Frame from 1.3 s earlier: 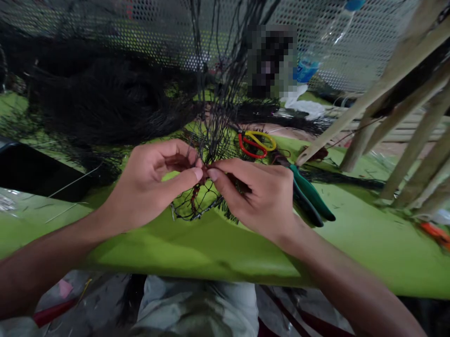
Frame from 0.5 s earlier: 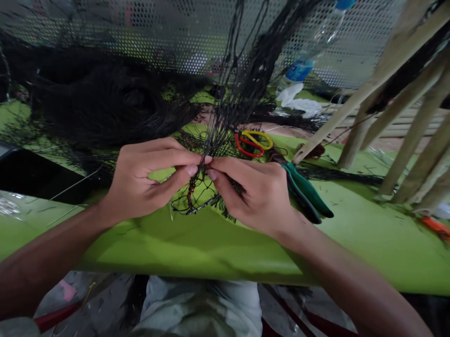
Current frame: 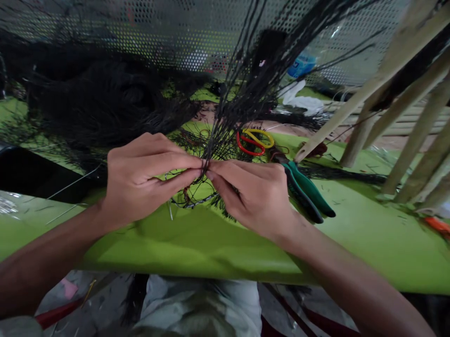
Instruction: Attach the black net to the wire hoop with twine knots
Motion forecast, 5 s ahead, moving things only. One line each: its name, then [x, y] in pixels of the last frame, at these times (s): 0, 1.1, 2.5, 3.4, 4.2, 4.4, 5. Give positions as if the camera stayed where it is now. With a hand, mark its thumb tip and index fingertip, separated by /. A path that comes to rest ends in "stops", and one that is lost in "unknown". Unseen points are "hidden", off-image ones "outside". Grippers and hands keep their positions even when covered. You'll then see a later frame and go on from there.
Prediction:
black net on wire hoop: [205, 170] [200, 165] [202, 172] [186, 156] [188, 170] stops
reddish-brown twine: [206, 167] [194, 152] [208, 166] hidden [198, 177] [196, 165] [190, 181]
left hand: [199, 164]/[208, 171] [182, 179]/[178, 138] [207, 173]/[205, 167] [184, 138]/[180, 137] [189, 159]/[189, 157] [183, 162]/[186, 161] [194, 154]/[183, 158]
right hand: [212, 171]/[204, 171] [209, 169]/[193, 138] [214, 166]/[210, 171] unknown

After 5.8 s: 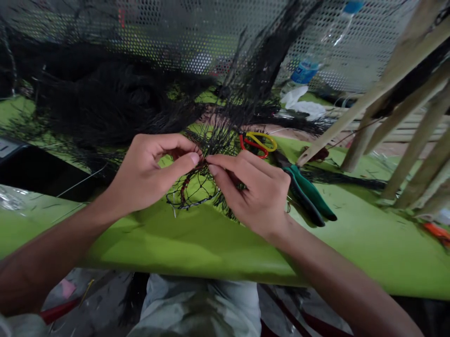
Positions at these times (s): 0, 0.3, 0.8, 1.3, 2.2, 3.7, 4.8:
reddish-brown twine: [205, 161] [203, 164] [201, 171] [208, 167] [207, 163] [211, 168] [200, 168]
left hand: [198, 154]/[201, 162] [201, 156]/[203, 160] [204, 160]/[199, 166] [198, 160]/[202, 172] [199, 162]/[203, 164] [203, 169]/[208, 169] [186, 161]/[193, 155]
right hand: [214, 164]/[202, 161] [209, 169]/[198, 163] [210, 172]/[201, 172] [210, 167]/[206, 166] [206, 162]/[208, 160] [215, 168]/[220, 166] [205, 173]/[203, 159]

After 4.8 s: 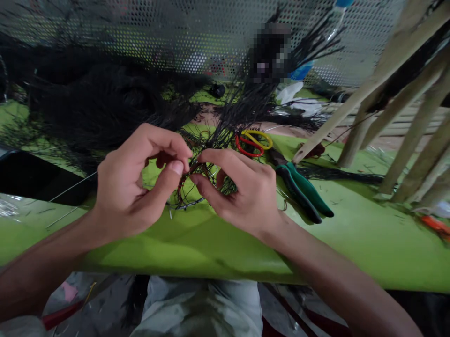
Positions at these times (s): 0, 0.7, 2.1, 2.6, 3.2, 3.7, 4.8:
black net on wire hoop: [195, 172] [207, 180] [184, 160] [192, 167] [191, 170] [195, 172] [209, 174]
reddish-brown twine: [191, 168] [221, 189] [274, 229] [270, 254] [205, 177] [205, 172] [217, 171]
left hand: [177, 162]/[183, 156] [192, 184]/[216, 156] [180, 142]/[181, 139] [191, 157]/[191, 156] [192, 160]/[195, 156] [198, 170]/[193, 170] [199, 174]/[217, 171]
right hand: [197, 173]/[195, 160] [209, 166]/[198, 160] [274, 203]/[283, 181] [192, 176]/[192, 173] [199, 178]/[211, 195] [201, 172]/[201, 183] [209, 170]/[203, 175]

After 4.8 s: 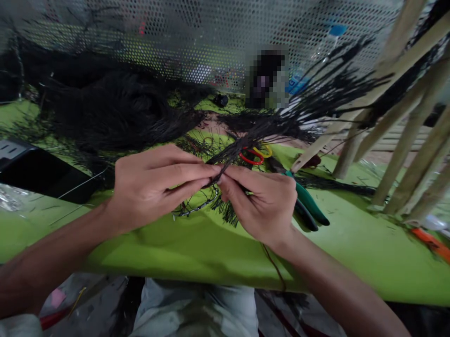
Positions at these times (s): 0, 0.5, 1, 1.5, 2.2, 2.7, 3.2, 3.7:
black net on wire hoop: [214, 178] [205, 181] [204, 188] [205, 193] [195, 169] [184, 161] [184, 160] [188, 168]
reddish-brown twine: [221, 176] [215, 175] [211, 177] [206, 185] [209, 184] [222, 201] [227, 169] [194, 168]
left hand: [206, 178]/[224, 175] [196, 172]/[202, 172] [197, 183]/[208, 190] unknown
right hand: [214, 174]/[208, 179] [216, 180]/[218, 179] [211, 180]/[205, 165] [215, 182]/[205, 185] [212, 203]/[219, 216] [245, 274]/[278, 292] [257, 203]/[267, 207] [209, 192]/[199, 180]

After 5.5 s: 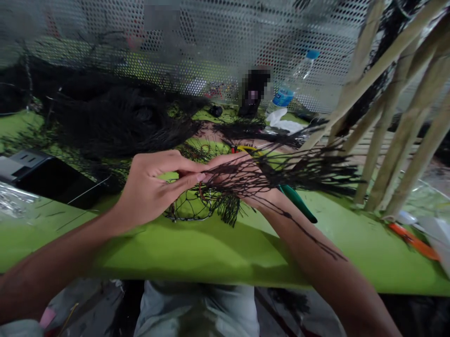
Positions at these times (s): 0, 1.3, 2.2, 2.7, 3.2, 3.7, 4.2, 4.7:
black net on wire hoop: [204, 187] [208, 193] [210, 195] [208, 193] [215, 203] [218, 199] [212, 198] [190, 190]
reddish-brown twine: hidden [214, 193] hidden hidden hidden [236, 180] [242, 138] [201, 202]
left hand: [202, 174]/[209, 172] [211, 188]/[208, 187] [209, 189]/[211, 190] [199, 181]/[202, 182] [207, 202]/[210, 204] [211, 196]/[213, 196] [207, 190]/[206, 192] [210, 168]/[204, 171]

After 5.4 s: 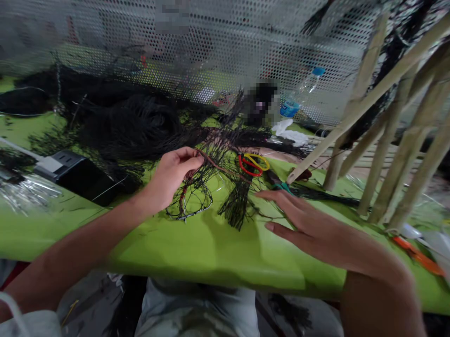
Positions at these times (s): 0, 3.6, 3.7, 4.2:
black net on wire hoop: [197, 183] [226, 213] [223, 217] [217, 217]
reddish-brown twine: [232, 180] hidden [229, 198] [263, 159]
left hand: [204, 160]/[201, 162] [226, 206]/[224, 211] [223, 209]/[221, 214] [220, 205]/[212, 212]

